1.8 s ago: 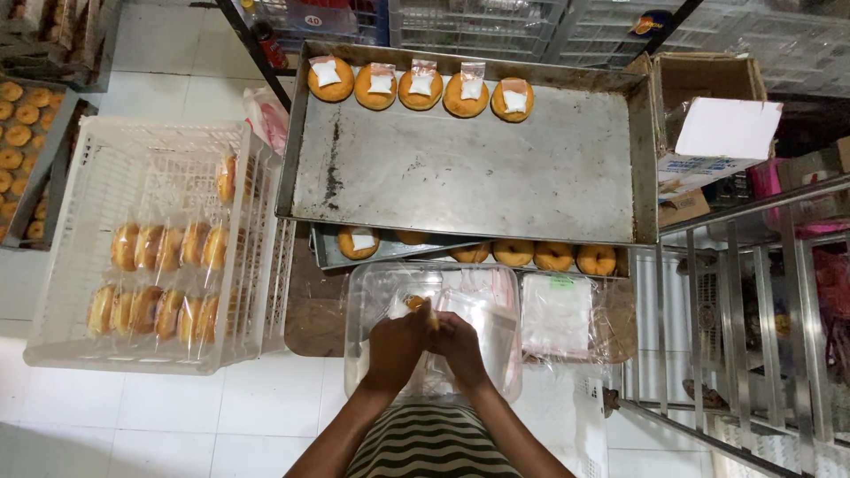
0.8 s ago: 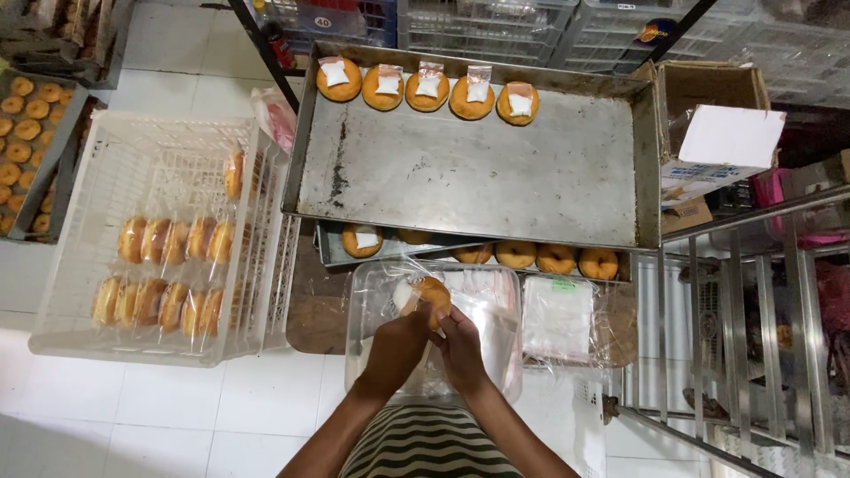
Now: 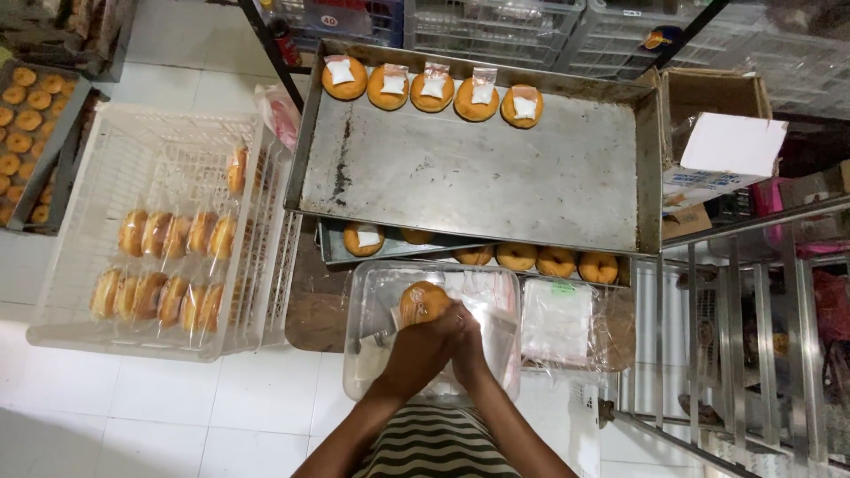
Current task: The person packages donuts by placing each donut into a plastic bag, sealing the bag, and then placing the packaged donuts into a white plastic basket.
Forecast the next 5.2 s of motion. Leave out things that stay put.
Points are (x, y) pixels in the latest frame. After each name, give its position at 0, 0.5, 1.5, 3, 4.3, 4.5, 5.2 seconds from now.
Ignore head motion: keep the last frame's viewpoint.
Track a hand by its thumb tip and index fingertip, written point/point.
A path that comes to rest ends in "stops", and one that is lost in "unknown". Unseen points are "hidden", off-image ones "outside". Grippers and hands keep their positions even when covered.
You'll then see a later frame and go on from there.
donut with sugar packet: (424, 304) (429, 303) (435, 304) (416, 297) (410, 293) (406, 292) (410, 300)
left hand: (463, 339)/(452, 339) (395, 320)/(402, 309) (385, 302)/(381, 311) (383, 296)/(386, 290) (398, 312)/(396, 293) (396, 313)/(407, 295) (407, 316)/(398, 290)
right hand: (452, 311)/(445, 309) (456, 304)/(451, 299) (457, 305)/(457, 292) (433, 310)/(436, 280) (426, 325)/(434, 299) (428, 319)/(437, 285) (424, 320)/(434, 281)

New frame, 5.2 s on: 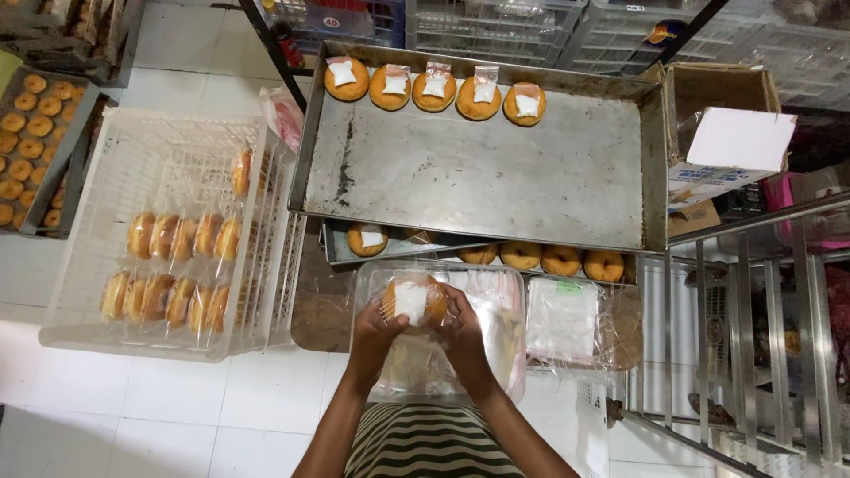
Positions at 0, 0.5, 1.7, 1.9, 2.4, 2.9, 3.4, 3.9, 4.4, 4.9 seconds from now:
donut with sugar packet: (414, 301) (406, 293) (404, 284) (402, 282) (404, 282) (393, 280) (416, 300) (418, 336) (426, 319) (420, 317)
clear plastic bag: (414, 303) (406, 295) (403, 289) (401, 287) (406, 289) (394, 286) (417, 311) (419, 332) (421, 311) (422, 303)
left hand: (412, 317)/(403, 291) (418, 320)/(409, 296) (400, 308)/(411, 285) (397, 304)/(411, 290) (395, 309)/(406, 294) (387, 286)/(393, 283) (381, 295)/(418, 301) (403, 310)/(422, 315) (388, 309)/(385, 275) (385, 285)/(406, 258)
right hand: (428, 321)/(439, 282) (425, 320)/(445, 277) (422, 312)/(436, 290) (422, 311)/(435, 310) (408, 318)/(425, 308) (430, 318)/(450, 310) (442, 307)/(425, 305) (449, 338)/(419, 304) (435, 322)/(429, 301) (454, 294)/(454, 296)

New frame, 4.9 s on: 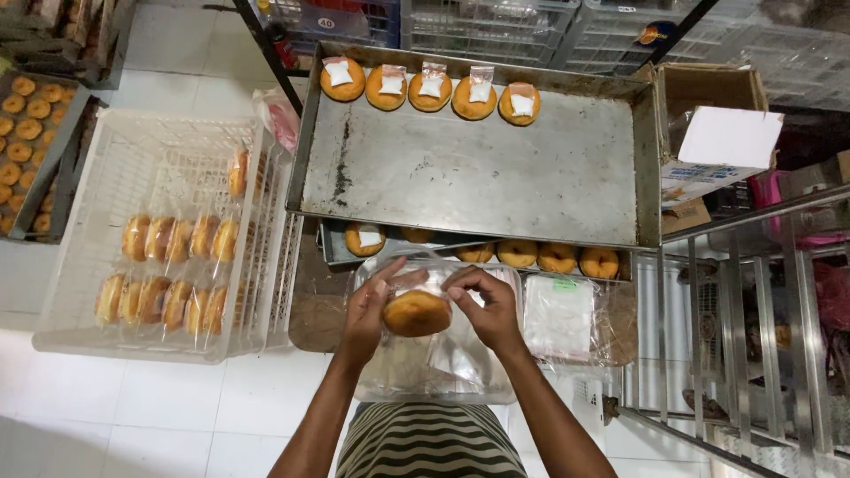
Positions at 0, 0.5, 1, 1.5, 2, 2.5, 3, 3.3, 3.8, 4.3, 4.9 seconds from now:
donut with sugar packet: (417, 313) (422, 313) (423, 331) (423, 335) (407, 327) (402, 309) (403, 306) (417, 303) (413, 327) (390, 316) (191, 180)
clear plastic bag: (418, 300) (423, 293) (422, 315) (427, 311) (412, 307) (402, 294) (400, 302) (411, 302) (413, 321) (393, 309) (190, 174)
left hand: (382, 282)/(401, 256) (361, 276)/(396, 249) (386, 292)/(412, 270) (372, 292)/(400, 268) (346, 282)/(370, 254) (333, 276)/(360, 247) (353, 305)/(349, 319) (355, 310)/(363, 321) (413, 341)/(413, 318) (375, 343)/(390, 298) (176, 206)/(170, 192)
right hand: (450, 290)/(450, 292) (465, 262)/(460, 270) (420, 274)/(420, 268) (466, 227)/(464, 228) (460, 270)/(456, 272) (428, 277)/(413, 286) (448, 270)/(440, 276) (451, 266)/(464, 285) (433, 293)/(447, 307) (418, 293)/(421, 291) (449, 282)/(438, 283)

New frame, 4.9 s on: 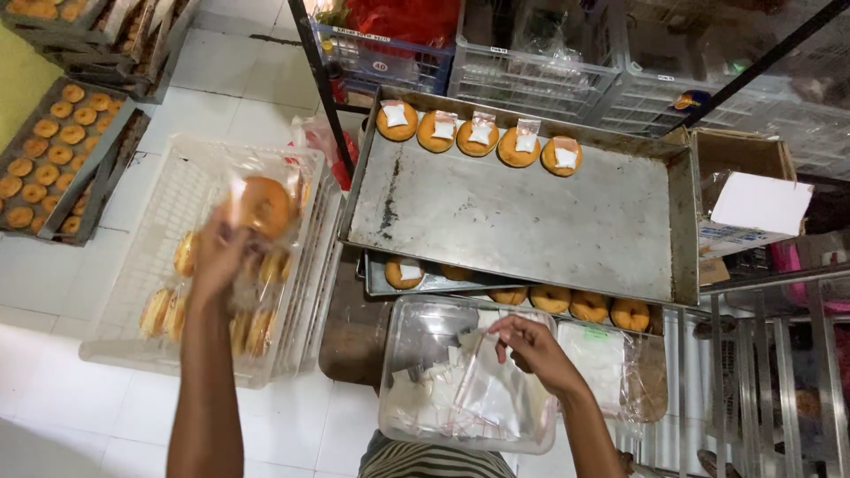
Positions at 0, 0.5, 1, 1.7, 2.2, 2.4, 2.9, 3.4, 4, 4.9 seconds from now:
donut with sugar packet: (262, 208) (255, 182) (264, 188) stops
clear plastic bag: (262, 203) (255, 178) (265, 185) stops
clear plastic bag: hidden hidden hidden (505, 385) (505, 385) (505, 385) (512, 375) (542, 376) (536, 366) (459, 364)
left hand: (244, 232)/(238, 217) (264, 174)/(234, 173) (272, 194)/(249, 171) (503, 345)/(509, 339) (499, 356)/(503, 342) (497, 355)/(498, 346) (512, 334)/(506, 335) (549, 348)/(548, 345) (520, 351)/(524, 339) (446, 364)/(449, 362)
right hand: (501, 331)/(489, 331) (524, 348)/(511, 348) (532, 354)/(520, 352) (581, 396)/(572, 392) (596, 472)/(599, 450) outside/(605, 441) (635, 458)/(645, 445) (578, 372)/(579, 345) (572, 341)/(568, 338) (591, 147)/(597, 143)

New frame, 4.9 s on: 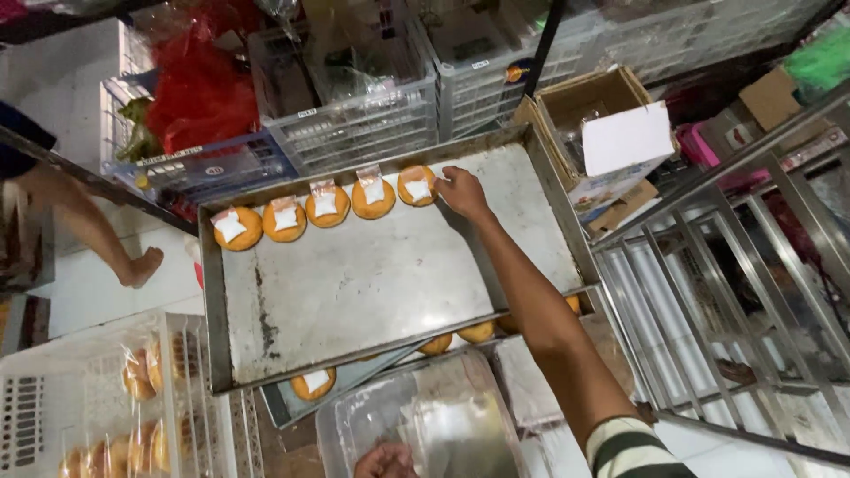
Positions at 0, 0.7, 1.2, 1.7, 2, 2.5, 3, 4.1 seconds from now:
donut with sugar packet: (417, 186) (417, 196) (438, 271) (426, 431) (427, 445) (432, 436) (427, 433) (414, 429)
clear plastic bag: (422, 445) (413, 444) (400, 452) (396, 440) (402, 452) (417, 453) (417, 433) (414, 423)
left hand: (403, 459)/(406, 454) (399, 458)/(403, 456) (386, 449)/(392, 435) (394, 439)/(380, 411) (391, 440)/(395, 426) (408, 444)/(405, 423) (416, 446)/(419, 432) (442, 467)/(447, 438)
right hand: (436, 183)/(445, 173) (417, 194)/(430, 181) (452, 279)/(446, 241) (444, 444)/(421, 404) (445, 453)/(421, 424) (426, 448)/(427, 416) (423, 450)/(417, 419) (433, 441)/(425, 426)

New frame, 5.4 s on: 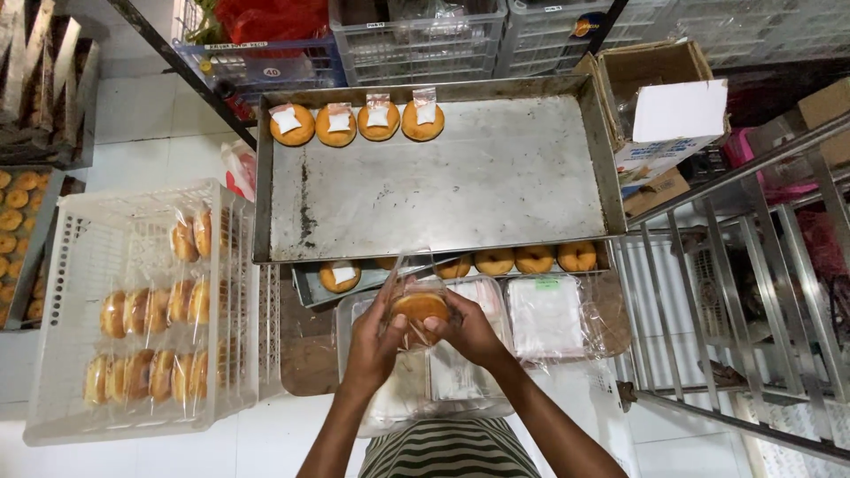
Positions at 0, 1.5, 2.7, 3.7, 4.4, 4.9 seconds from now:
donut with sugar packet: (420, 316) (415, 339) (399, 348) (406, 344) (397, 344) (380, 337)
clear plastic bag: (417, 303) (412, 323) (399, 329) (395, 336) (397, 336) (384, 327)
left hand: (406, 321)/(403, 280) (379, 306)/(405, 280) (342, 301)/(370, 276) (334, 361)/(356, 354) (390, 370)/(390, 341) (378, 358)/(382, 332)
right hand: (423, 324)/(421, 296) (408, 293)/(407, 277) (435, 319)/(415, 270) (449, 298)/(446, 304) (423, 302)/(442, 317) (418, 316)/(422, 315)

